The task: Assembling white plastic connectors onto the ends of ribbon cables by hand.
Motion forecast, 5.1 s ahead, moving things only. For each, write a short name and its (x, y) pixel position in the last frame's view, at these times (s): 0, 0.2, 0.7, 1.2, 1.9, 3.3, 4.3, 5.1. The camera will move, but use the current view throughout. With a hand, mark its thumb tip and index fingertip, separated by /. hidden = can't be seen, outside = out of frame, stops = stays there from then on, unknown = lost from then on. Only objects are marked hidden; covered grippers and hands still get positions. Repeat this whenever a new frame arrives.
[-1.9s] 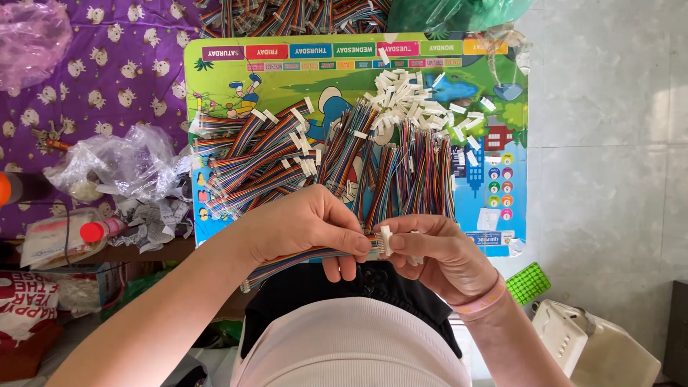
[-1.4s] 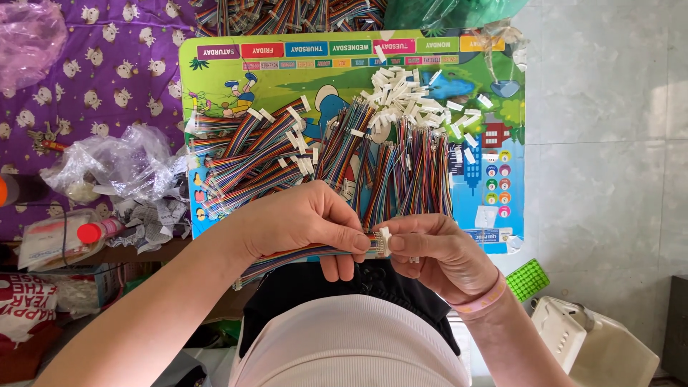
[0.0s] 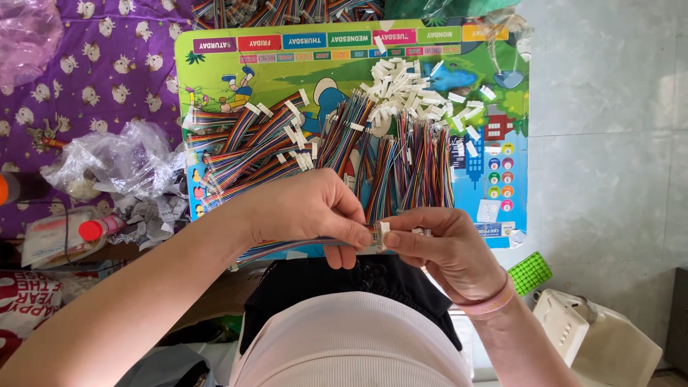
rainbow ribbon cable: (306, 241) (307, 243) (312, 251) (316, 243) (328, 235) hidden hidden hidden
white plastic connector: (385, 234) (386, 233) (386, 231) (381, 227) (381, 215) hidden hidden hidden
rainbow ribbon cable: hidden hidden hidden hidden hidden hidden (389, 156) (345, 179)
left hand: (370, 243)/(366, 252) (372, 243)/(369, 257) (376, 242)/(375, 260) (372, 235)/(364, 259) (375, 226)/(365, 248) (361, 179)/(342, 187) (390, 222)/(403, 214) (331, 109)/(346, 106)
right hand: (387, 241)/(383, 228) (389, 237)/(380, 228) (383, 237)/(382, 226) (379, 233)/(380, 225) (380, 218)/(379, 213) (412, 200)/(407, 202) (380, 221)/(381, 241) (362, 244)/(349, 255)

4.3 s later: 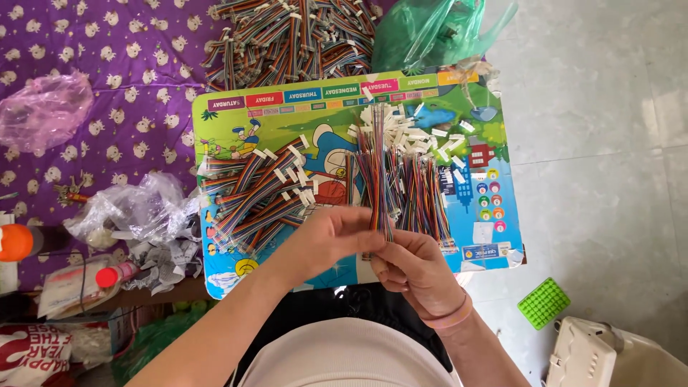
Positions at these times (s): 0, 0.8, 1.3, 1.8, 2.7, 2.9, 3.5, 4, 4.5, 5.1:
rainbow ribbon cable: (380, 183) (343, 205) (356, 252) (338, 268) (319, 283) (323, 303) (322, 317) (325, 305) (313, 295) (300, 282)
white plastic connector: hidden hidden hidden hidden hidden hidden (398, 261) (400, 281) (380, 263) (372, 266)
left hand: (384, 239)/(396, 233) (327, 146)/(340, 144) (392, 219)/(394, 227) (378, 226)/(379, 232) (360, 245)/(359, 247) (363, 264)/(363, 264) (369, 282)/(370, 288) (368, 288)/(371, 290) (363, 292)/(364, 300) (348, 283)/(352, 285)
right hand: (378, 242)/(380, 260) (363, 265)/(352, 276) (387, 183)/(380, 185) (373, 196)/(365, 196) (378, 205)/(367, 259) (370, 234)/(367, 287) (409, 264)/(377, 228) (384, 262)/(369, 242) (379, 266)/(370, 249) (383, 271)/(369, 255)

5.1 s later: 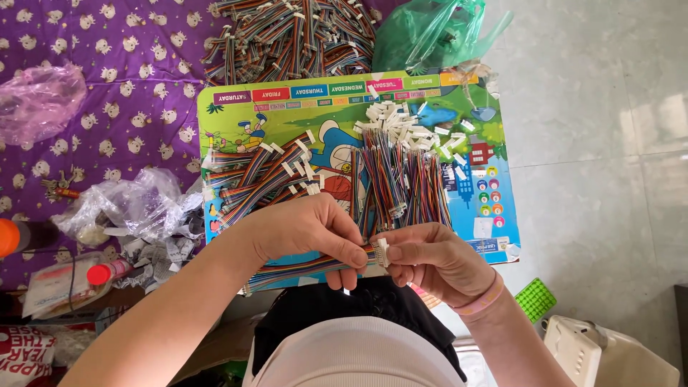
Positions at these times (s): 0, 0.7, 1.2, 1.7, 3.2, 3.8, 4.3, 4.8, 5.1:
rainbow ribbon cable: (314, 266) (313, 263) (310, 256) (309, 255) (328, 238) (327, 243) (325, 244) (333, 251) (324, 250)
white plastic connector: (383, 252) (385, 251) (384, 248) (377, 246) (383, 233) (383, 236) (383, 236) (393, 241) (388, 243)
left hand: (366, 263)/(369, 266) (370, 263)/(376, 266) (368, 253)/(374, 258) (366, 255)/(368, 263) (378, 239)/(367, 258) (377, 238)/(367, 254) (375, 233)/(373, 247) (375, 236)/(379, 246) (376, 243)/(376, 253)
right hand: (394, 256)/(380, 241) (396, 254)/(381, 240) (394, 254)/(382, 238) (378, 252)/(374, 244) (385, 236)/(379, 233) (388, 240)/(381, 235) (382, 242)/(377, 237) (392, 244)/(386, 234) (389, 251)/(383, 242)

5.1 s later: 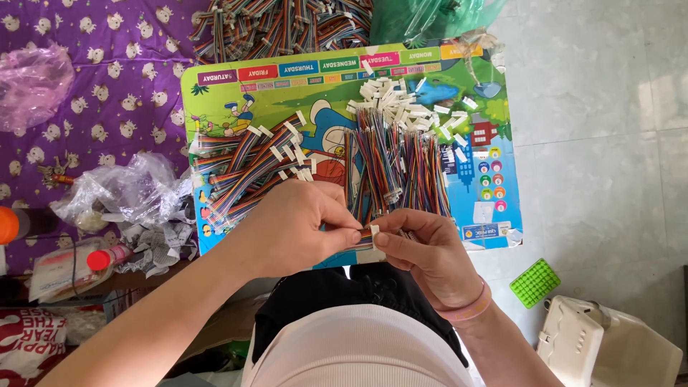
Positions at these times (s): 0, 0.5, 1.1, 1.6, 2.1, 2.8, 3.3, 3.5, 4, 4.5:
rainbow ribbon cable: (306, 242) (263, 201) hidden hidden hidden hidden hidden hidden hidden hidden
white plastic connector: (375, 233) (307, 178) hidden hidden hidden hidden hidden hidden hidden hidden
rainbow ribbon cable: hidden hidden (373, 178) (374, 177) (354, 201) (358, 260) (350, 243) (340, 234) (331, 263) (326, 262)
white plastic connector: hidden hidden hidden hidden hidden hidden hidden (411, 223) (392, 225) (377, 221)
left hand: (359, 235)/(360, 246) (301, 179)/(294, 169) (381, 204)/(369, 220) (386, 225)/(394, 213) (360, 169)/(371, 169) (395, 227)/(387, 237) (395, 207)/(393, 219) (378, 201)/(378, 209) (375, 251)/(378, 257) (370, 250)/(373, 254)
right hand: (376, 242)/(371, 232) (411, 205)/(402, 199) (376, 216)/(372, 229) (378, 239)/(380, 245) (372, 261)/(378, 267) (386, 191)/(371, 194) (391, 177)/(378, 180) (412, 183)/(377, 172) (394, 220)/(383, 197) (387, 217)/(373, 214)

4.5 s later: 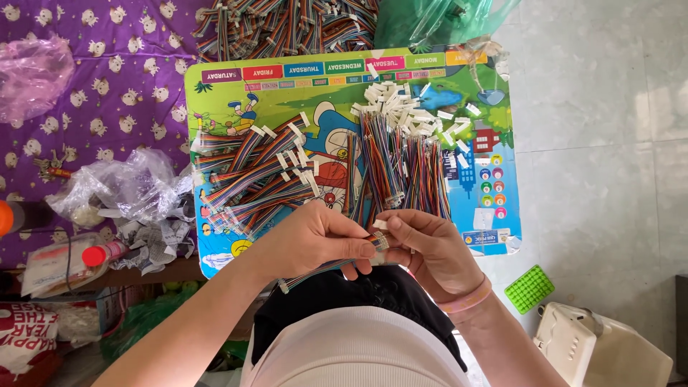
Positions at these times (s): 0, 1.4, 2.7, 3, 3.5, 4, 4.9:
rainbow ribbon cable: (331, 264) (314, 255) (309, 261) (314, 256) (319, 242) (317, 239) (309, 243)
white plastic connector: (381, 225) (385, 245) (376, 250) (382, 239) (383, 233) (376, 230) (372, 239)
left hand: (375, 254)/(377, 259) (368, 254)/(374, 261) (369, 254)/(364, 273) (375, 246)/(372, 272) (367, 238)/(354, 263) (369, 239)/(358, 261) (360, 234)/(352, 254)
right hand: (391, 220)/(377, 217) (394, 249)/(381, 239) (378, 253)/(375, 248) (381, 242)/(378, 238) (383, 237)/(381, 233) (374, 234)/(372, 232) (370, 242)/(371, 237)

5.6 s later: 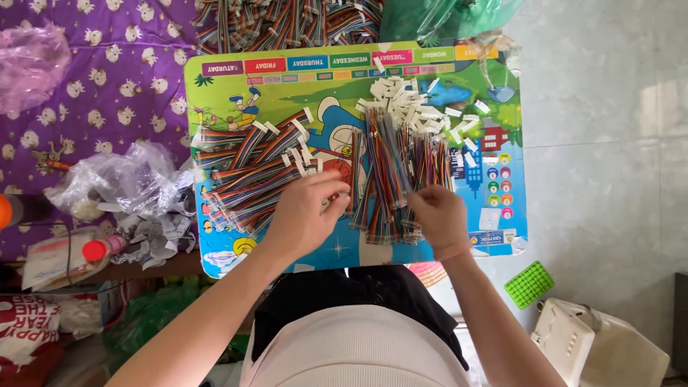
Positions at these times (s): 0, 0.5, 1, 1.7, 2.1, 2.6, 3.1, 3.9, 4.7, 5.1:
rainbow ribbon cable: (393, 161) (416, 185) (376, 203) (370, 254) (365, 264) (358, 271) (344, 279) (329, 274) (321, 276) (319, 275)
white plastic connector: hidden hidden hidden hidden hidden hidden hidden (391, 242) (387, 256) (393, 260)
left hand: (346, 198)/(350, 191) (414, 217)/(418, 212) (383, 150)/(393, 149) (404, 229)/(410, 227) (405, 237)/(409, 237) (400, 241)/(402, 240) (404, 247)/(408, 243) (382, 257)/(386, 269) (381, 275)/(381, 279) (376, 279)/(382, 281)
right hand: (408, 193)/(411, 202) (400, 236)/(402, 251) (386, 266)/(384, 283) (417, 185)/(407, 207) (405, 192)/(392, 217) (410, 202)/(386, 216) (400, 200)/(380, 229) (400, 244)/(389, 230) (391, 261)/(380, 248) (401, 263)/(389, 255)

